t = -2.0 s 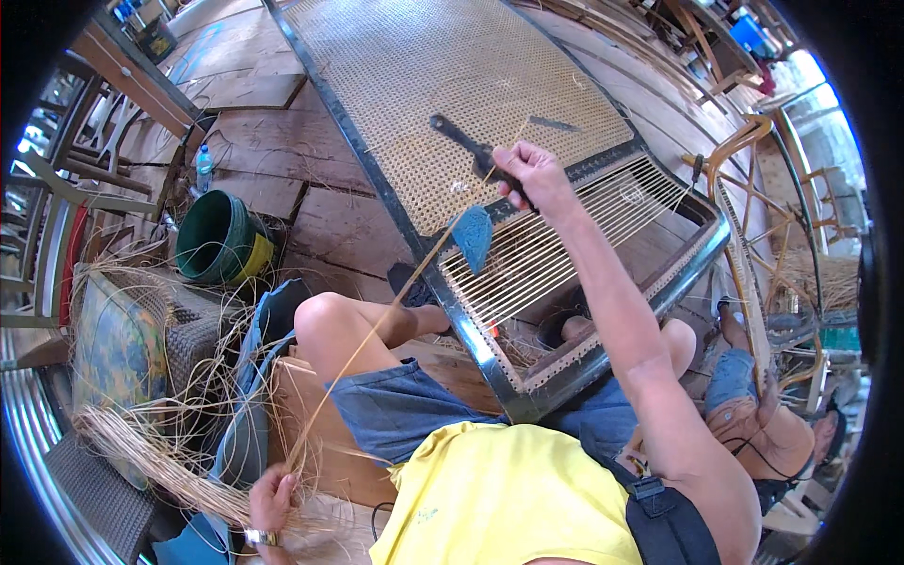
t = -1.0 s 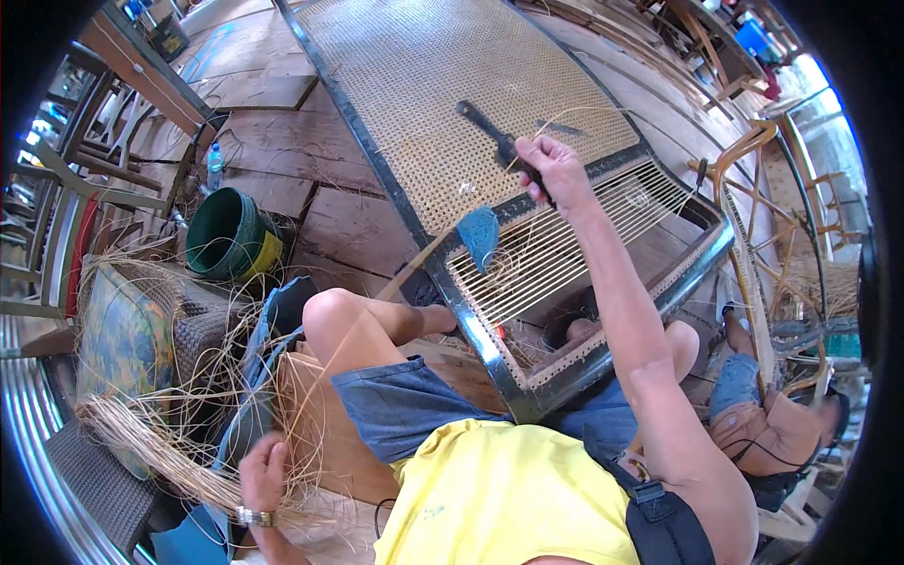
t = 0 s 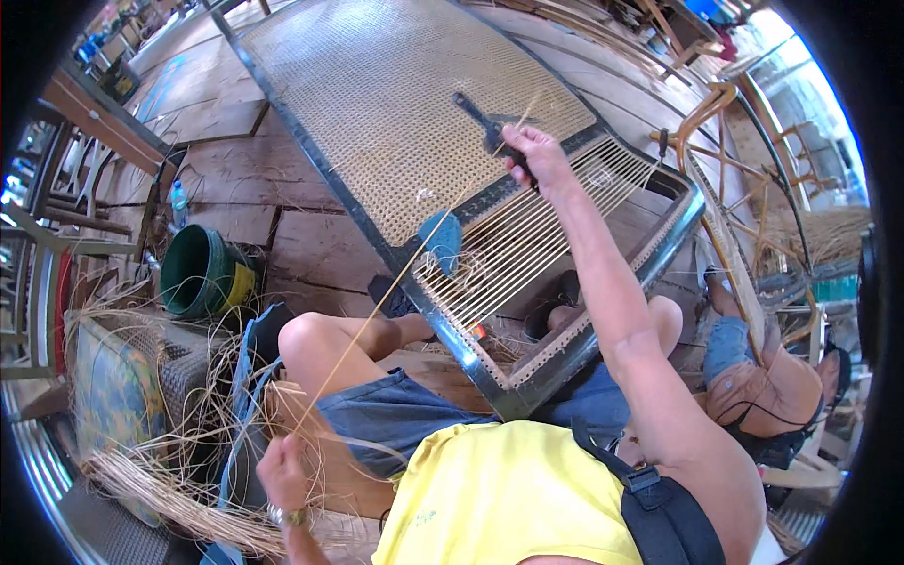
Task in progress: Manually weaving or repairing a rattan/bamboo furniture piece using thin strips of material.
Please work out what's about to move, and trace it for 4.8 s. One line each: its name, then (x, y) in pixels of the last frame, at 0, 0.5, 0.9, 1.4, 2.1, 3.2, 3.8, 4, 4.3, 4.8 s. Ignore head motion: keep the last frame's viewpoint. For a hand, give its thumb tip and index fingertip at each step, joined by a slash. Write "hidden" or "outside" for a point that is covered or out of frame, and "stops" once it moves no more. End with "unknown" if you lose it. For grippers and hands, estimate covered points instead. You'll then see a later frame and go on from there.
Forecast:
black spokeshave: (497, 138) (398, 250) (477, 179) (513, 169) (440, 243) (437, 123) (403, 254) (439, 246) (418, 198) (608, 50)
thin rattan strip: (398, 282) (410, 273) (407, 286) (427, 277) (453, 265) hidden (303, 264) (262, 266) (288, 237) (339, 187)
left hand: (292, 436)/(295, 449) (387, 280)/(383, 275) (331, 385)/(324, 403) (204, 381)/(205, 368) (446, 267)/(441, 272) (184, 367)/(186, 362) (217, 249)/(222, 248) (77, 282)/(85, 275) (330, 264)/(317, 240) (176, 341)/(180, 335)
right hand: (503, 132)/(505, 148) (415, 240)/(429, 258) (489, 173)/(488, 188) (524, 161)/(526, 177) (455, 248)/(459, 255) (448, 122)/(446, 122) (415, 244)/(421, 258) (452, 236)/(458, 251) (435, 193)/(431, 206) (615, 42)/(606, 51)

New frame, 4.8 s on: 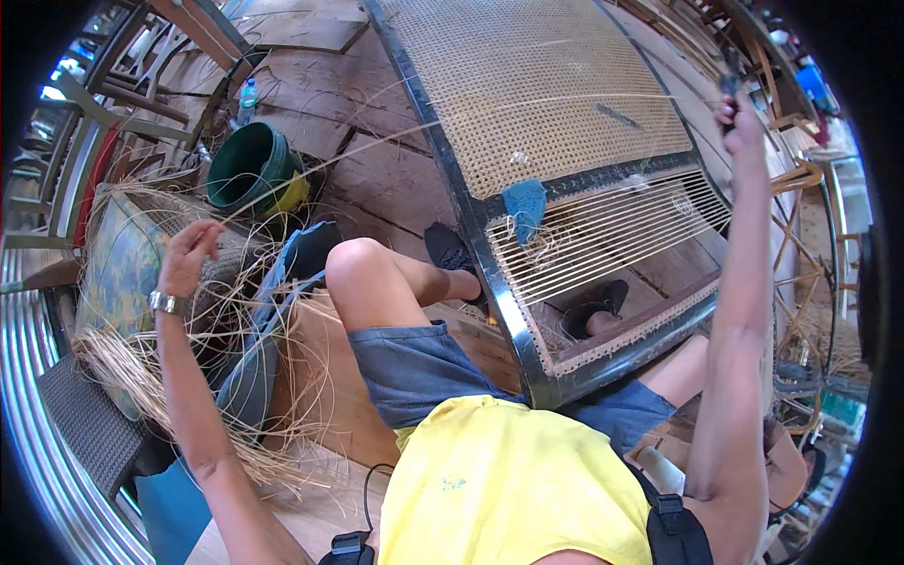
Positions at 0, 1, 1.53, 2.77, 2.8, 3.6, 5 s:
black spokeshave: (729, 93) (622, 109) (685, 116) (420, 210) (420, 210) (464, 148) (435, 199)
thin rattan strip: (452, 120) (474, 188) (462, 188) (419, 152) (419, 152) (462, 196) (453, 204)
left hand: (217, 231)/(222, 226) (321, 257)/(324, 263) (271, 270)/(274, 276) (388, 65)/(379, 65) (389, 59)/(379, 60) (455, 214)/(464, 227) (446, 217)/(451, 223)
right hand: (737, 89)/(727, 93) (631, 107)/(629, 116) (692, 111)/(690, 122) (443, 212)/(454, 209) (440, 213)/(449, 208) (477, 148)/(485, 159) (448, 203)/(457, 214)

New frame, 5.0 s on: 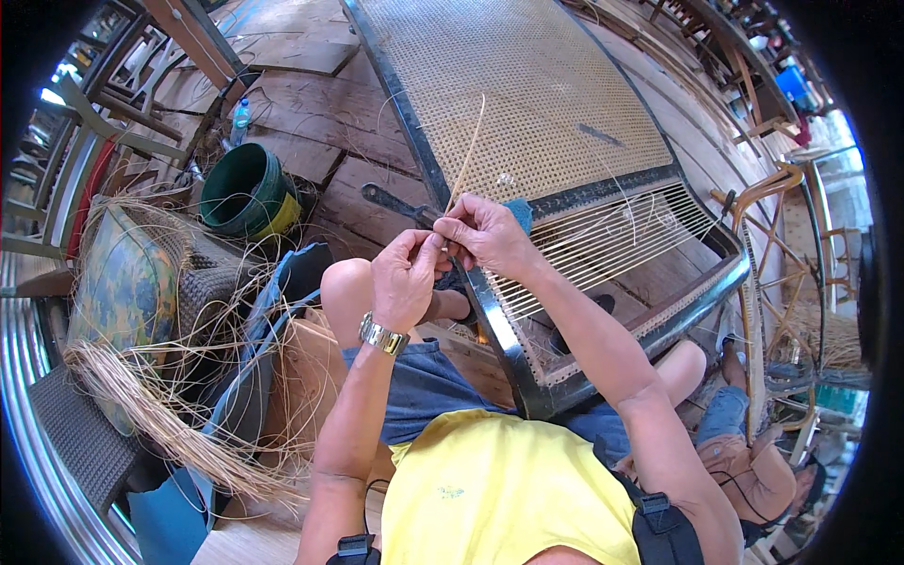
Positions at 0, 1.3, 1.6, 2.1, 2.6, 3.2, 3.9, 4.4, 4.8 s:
black spokeshave: (427, 219) (553, 65) (643, 57) (497, 190) (659, 223) (667, 237) (502, 128) (364, 199) (370, 217)
thin rattan strip: (444, 223) (439, 237) (404, 296) (420, 194) (469, 214) (444, 224) (450, 248) (424, 322) (428, 296)
left hand: (437, 236)/(442, 242) (319, 424)/(322, 431) (246, 402)/(255, 402) (451, 199)/(457, 195) (306, 207)/(307, 204) (269, 211)/(270, 207) (357, 201)/(368, 193) (376, 229)/(373, 225) (382, 242)/(385, 248)
right hand: (439, 222)/(448, 233) (566, 54)/(567, 71) (655, 50)/(652, 68) (519, 188)/(513, 203) (669, 212)/(668, 228) (677, 230)/(679, 242) (508, 132)/(515, 136) (379, 208)/(393, 207) (379, 216)/(402, 228)

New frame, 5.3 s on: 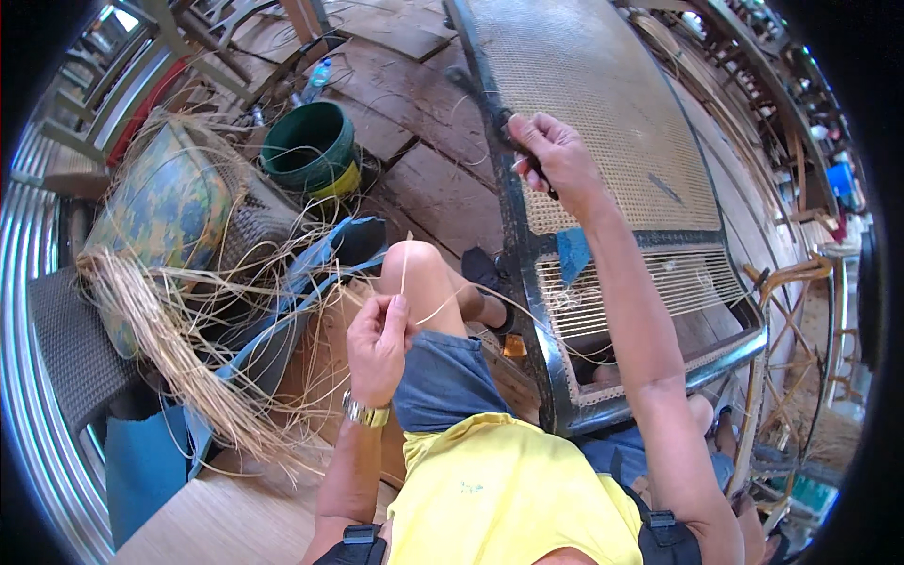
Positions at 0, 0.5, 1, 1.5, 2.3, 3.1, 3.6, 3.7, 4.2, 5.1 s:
black spokeshave: (508, 130) (466, 240) (549, 250) (615, 234) (686, 183) (558, 302) (523, 296) (513, 287) (502, 287) (608, 241)
thin rattan strip: (480, 287) (472, 270) (440, 259) (542, 256) (547, 227) (561, 294) (506, 233) (515, 259) (522, 286) (524, 316)
left hand: (403, 299)/(408, 310) (407, 244)/(411, 241) (259, 236)/(260, 236) (450, 243)/(440, 204) (461, 261)/(457, 276) (559, 270)/(559, 250) (481, 261)/(486, 267) (488, 286)/(492, 292) (498, 312)/(500, 312) (420, 388)/(411, 393)
right hand: (520, 117)/(520, 139) (477, 236)/(482, 252) (559, 249)/(562, 263) (628, 231)/(638, 236) (698, 183)/(697, 192) (574, 301)/(579, 310) (540, 292)/(538, 305) (528, 287)/(526, 299) (515, 296)/(517, 300) (617, 237)/(618, 256)

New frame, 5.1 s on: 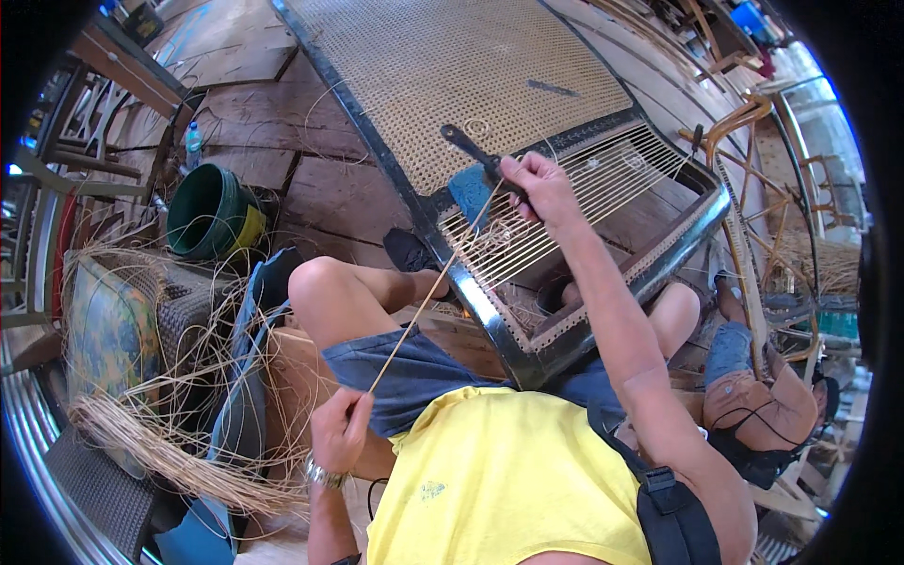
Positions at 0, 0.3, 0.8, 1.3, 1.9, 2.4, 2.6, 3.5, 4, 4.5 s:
black spokeshave: (497, 169) (462, 184) (456, 200) (398, 265) (406, 228) (407, 243) (419, 228) (503, 152) (399, 271) (487, 197)
thin rattan strip: (434, 287) (420, 275) (412, 264) (412, 272) (420, 253) (426, 243) (423, 251) (426, 290) (415, 276) (453, 307)
left hand: (368, 397)/(364, 404) (345, 375)/(305, 327) (410, 221)/(418, 227) (418, 132)/(415, 131) (419, 269)/(426, 276) (421, 264)/(420, 284) (415, 270)/(416, 288) (328, 427)/(307, 401) (421, 288)/(421, 308) (413, 411)/(397, 426)
right hand: (504, 161)/(515, 179) (469, 177)/(485, 196) (474, 194)/(479, 204) (410, 268)/(421, 270) (421, 229)/(426, 241) (419, 239)/(428, 253) (426, 227)/(435, 242) (516, 145)/(525, 165) (412, 265)/(425, 279) (500, 189)/(509, 206)

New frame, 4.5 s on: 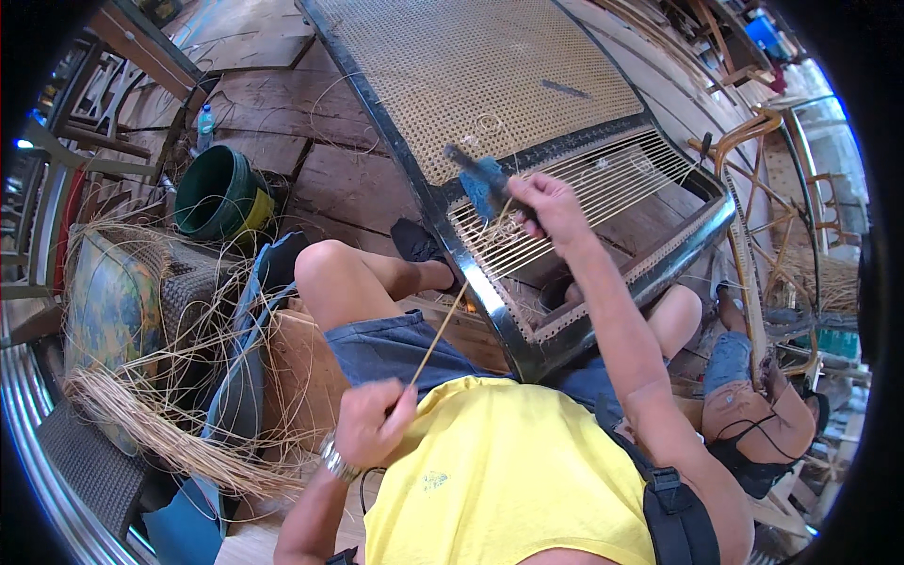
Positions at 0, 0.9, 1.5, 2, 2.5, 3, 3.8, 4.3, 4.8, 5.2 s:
black spokeshave: (499, 189) (512, 168) (481, 206) (452, 220) (579, 154) (567, 195) (726, 342) (613, 433) hidden hidden
thin rattan strip: (460, 294) (439, 284) (441, 287) (441, 281) (469, 258) (542, 231) hidden hidden (300, 201) (292, 260)
left hand: (415, 395)/(397, 410) (353, 403)/(346, 422) (343, 362)/(321, 343) (378, 329)/(357, 289) (333, 372)/(329, 391) (491, 269)/(475, 219) (278, 287)/(279, 281) (232, 242)/(231, 228) (268, 256)/(269, 257) (285, 273)/(289, 275)
right hand: (511, 181)/(520, 199) (524, 161)/(526, 178) (496, 201)/(502, 219) (478, 220)/(483, 237) (592, 151)/(589, 167) (580, 197)/(577, 214) (736, 347)/(722, 354) (621, 435)/(618, 438) (705, 320)/(705, 315) (458, 197)/(473, 165)

